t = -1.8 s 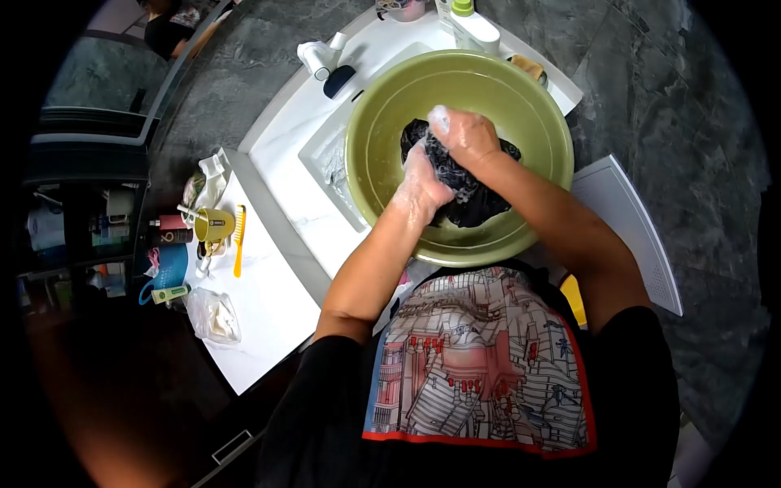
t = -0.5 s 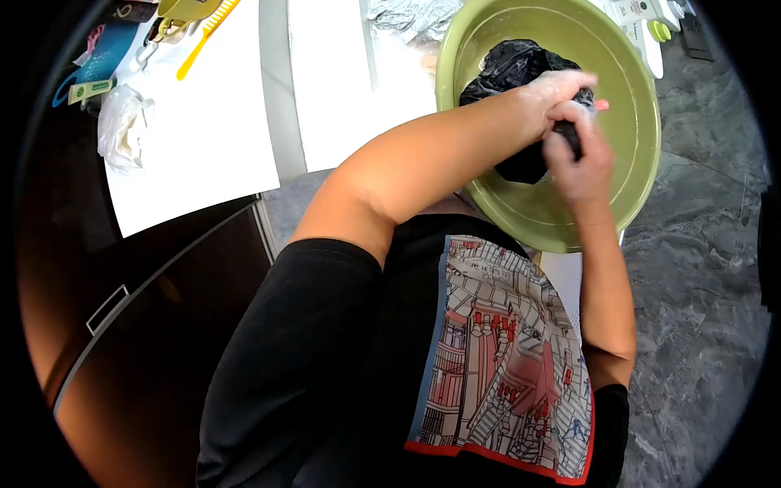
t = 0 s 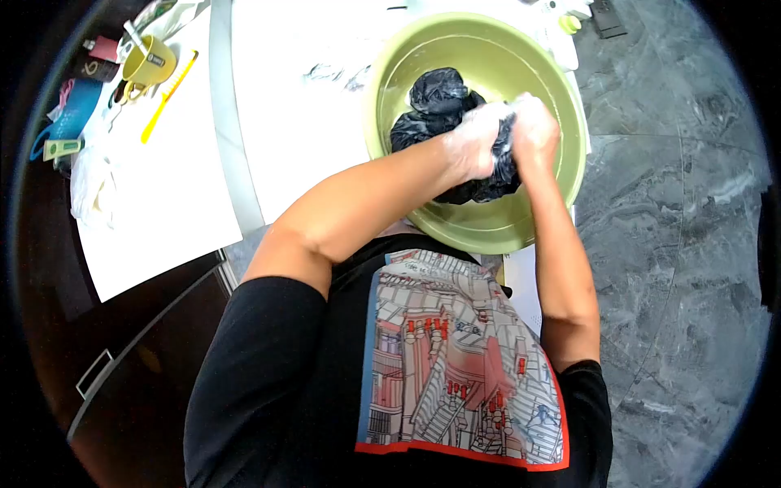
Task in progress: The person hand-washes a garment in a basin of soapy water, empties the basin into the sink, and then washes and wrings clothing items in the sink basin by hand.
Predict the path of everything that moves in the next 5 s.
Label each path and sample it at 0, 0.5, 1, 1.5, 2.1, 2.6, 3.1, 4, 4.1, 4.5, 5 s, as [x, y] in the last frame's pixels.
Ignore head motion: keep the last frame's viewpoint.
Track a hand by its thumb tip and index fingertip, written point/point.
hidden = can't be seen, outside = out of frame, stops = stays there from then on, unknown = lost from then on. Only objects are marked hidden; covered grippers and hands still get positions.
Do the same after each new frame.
black wet garment: [449, 124] [493, 144] [495, 131] [513, 157] [497, 153] [584, 146] [559, 135] [519, 129] [510, 123] [517, 101] [494, 89]
left hand: [516, 103]/[525, 111] [513, 98]/[534, 115] [461, 42]/[503, 75] [475, 84]/[484, 97] [517, 87]/[542, 113] [527, 209]/[534, 175] [464, 109]/[467, 108] [474, 106]/[474, 101] [509, 107]/[508, 108] [473, 62]/[484, 76] [506, 99]/[514, 103]
right hand: [514, 99]/[516, 106] [528, 98]/[527, 104] [535, 124]/[536, 105] [466, 126]/[475, 128] [521, 93]/[513, 95] [655, 114]/[624, 82] [630, 108]/[617, 99] [554, 153]/[591, 123] [503, 148]/[535, 97] [494, 121]/[492, 107] [490, 97]/[492, 91]

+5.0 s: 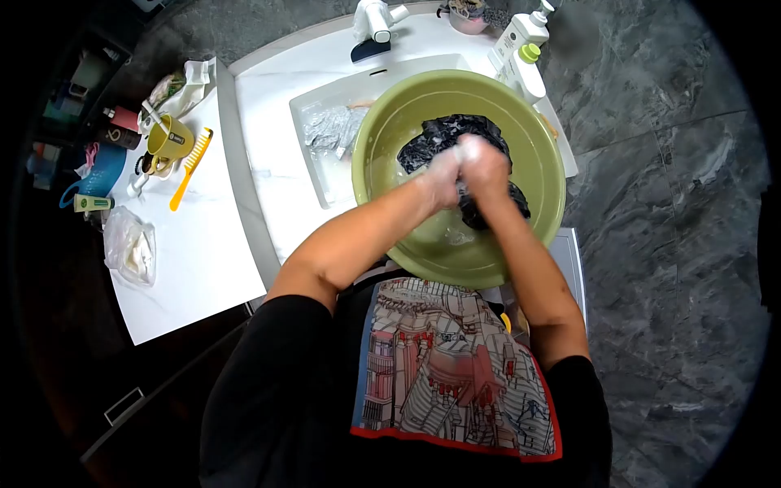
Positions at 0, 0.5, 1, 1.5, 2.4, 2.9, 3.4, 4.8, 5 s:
black wet garment: [461, 140] [469, 170] [464, 158] [474, 157] [472, 177] [466, 162] [464, 158] [497, 158] [493, 174]
left hand: [473, 146]/[480, 149] [471, 120]/[480, 138] [447, 118]/[466, 139] [458, 140]/[478, 159] [451, 123]/[462, 139] [446, 131]/[477, 135] [472, 145]/[480, 161] [466, 140]/[476, 158] [445, 140]/[460, 144]
right hand: [459, 148]/[461, 142] [488, 132]/[467, 137] [463, 177]/[467, 168] [450, 168]/[455, 169] [504, 162]/[490, 156] [472, 171]/[472, 159] [468, 149]/[472, 154] [453, 156]/[456, 158] [445, 162]/[446, 160]

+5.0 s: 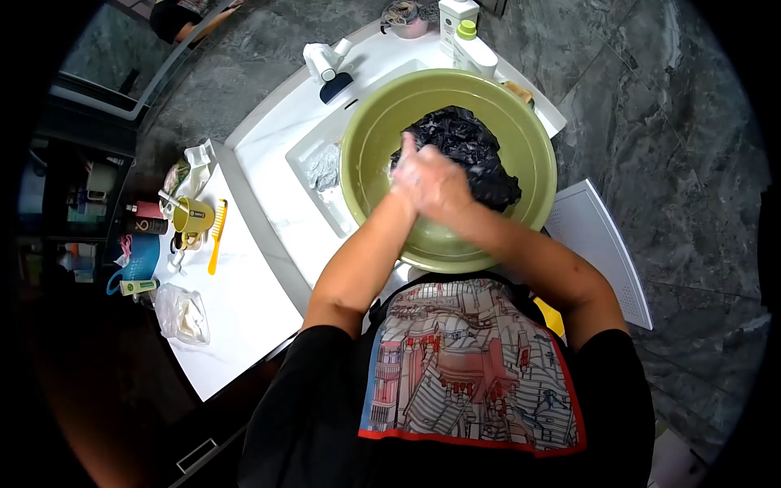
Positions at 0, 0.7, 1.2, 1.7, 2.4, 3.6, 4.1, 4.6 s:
black wet garment: [466, 152] [444, 154] [444, 153] [464, 153] [447, 164] [461, 150] [465, 157] [451, 165]
left hand: [415, 140]/[430, 138] [390, 126]/[427, 127] [391, 128]/[411, 124] [447, 169]/[445, 169] [420, 135]/[444, 139] [386, 120]/[408, 120] [417, 147]/[430, 147] [438, 146]/[453, 147]
right hand: [411, 158]/[414, 156] [444, 118]/[442, 130] [461, 161]/[458, 161] [414, 169]/[415, 163] [439, 132]/[439, 138] [421, 179]/[410, 154] [419, 146]/[420, 132] [425, 142]/[426, 143]

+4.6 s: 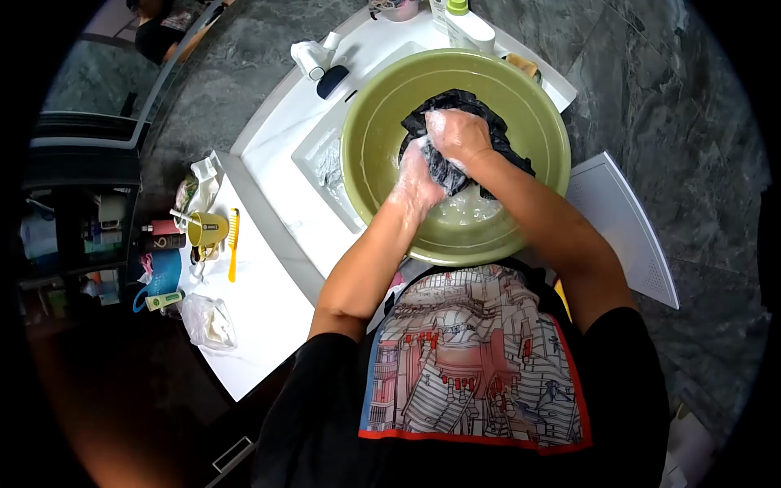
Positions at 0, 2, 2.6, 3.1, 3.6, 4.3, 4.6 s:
black wet garment: [454, 152] [466, 136] [445, 143] [456, 134] [456, 145] [449, 155] [459, 156]
left hand: [439, 134]/[455, 133] [417, 141]/[432, 141] [387, 139]/[410, 138] [417, 126]/[430, 127] [418, 131]/[436, 133] [407, 136]/[442, 134] [426, 131]/[448, 128]
right hand: [424, 132]/[425, 133] [418, 136]/[427, 132] [468, 116]/[462, 109] [408, 138]/[420, 143] [392, 181]/[393, 179] [435, 130]/[419, 121] [432, 133]/[412, 111]

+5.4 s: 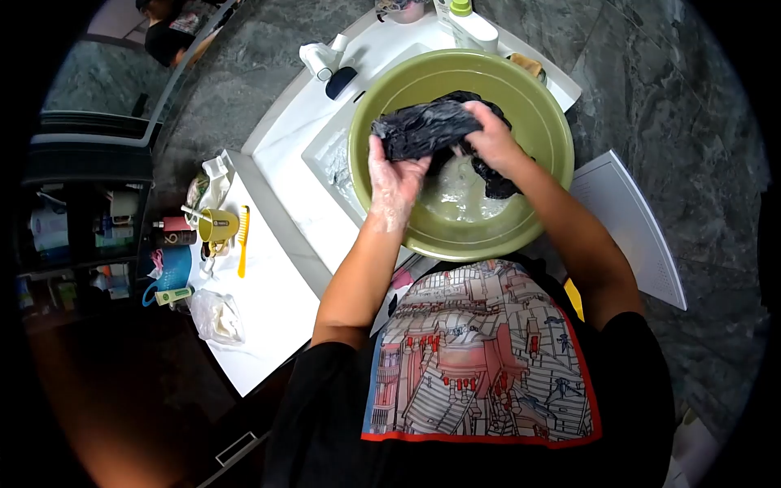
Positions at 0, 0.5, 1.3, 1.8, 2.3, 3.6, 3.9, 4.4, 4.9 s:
black wet garment: [442, 132] [471, 148] [458, 142] [435, 148] [450, 162] [434, 153] [456, 165] [461, 148] [434, 156]
left hand: [370, 130]/[402, 115] [421, 135]/[430, 135] [430, 129]/[442, 131] [366, 123]/[394, 112] [417, 129]/[432, 130] [375, 122]/[398, 117] [431, 124]/[447, 119] [429, 138]/[445, 140] [382, 111]/[402, 109]
right hand: [455, 130]/[450, 113] [416, 174]/[419, 170] [411, 159]/[418, 160] [439, 156]/[429, 167] [410, 132]/[417, 138] [444, 139]/[434, 118] [434, 129]/[445, 132] [420, 174]/[420, 163] [441, 176]/[436, 132]

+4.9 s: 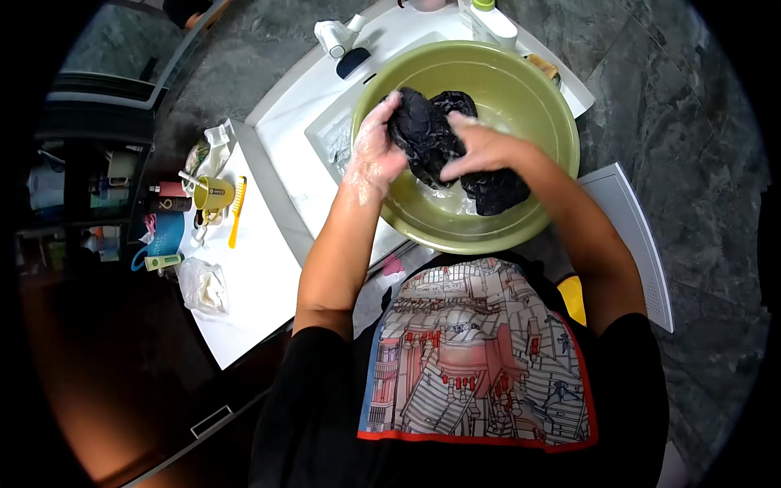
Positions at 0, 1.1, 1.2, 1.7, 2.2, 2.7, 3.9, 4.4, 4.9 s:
black wet garment: [439, 144] [460, 157] [466, 156] [448, 157] [466, 172] [490, 139] [437, 158] [459, 152] [418, 142]
left hand: [392, 93]/[413, 93] [446, 113]/[466, 117] [435, 102]/[464, 106] [385, 146]/[388, 146] [456, 143]/[457, 134] [459, 148]/[462, 106] [385, 135]/[398, 121] [445, 150]/[454, 126] [398, 115]/[407, 96]
right hand: [444, 165]/[444, 122] [438, 113]/[450, 107] [449, 98]/[460, 83] [483, 161]/[486, 153] [490, 168]/[492, 160] [532, 93]/[504, 71] [446, 147]/[454, 153] [502, 106]/[513, 110] [457, 132]/[453, 106]

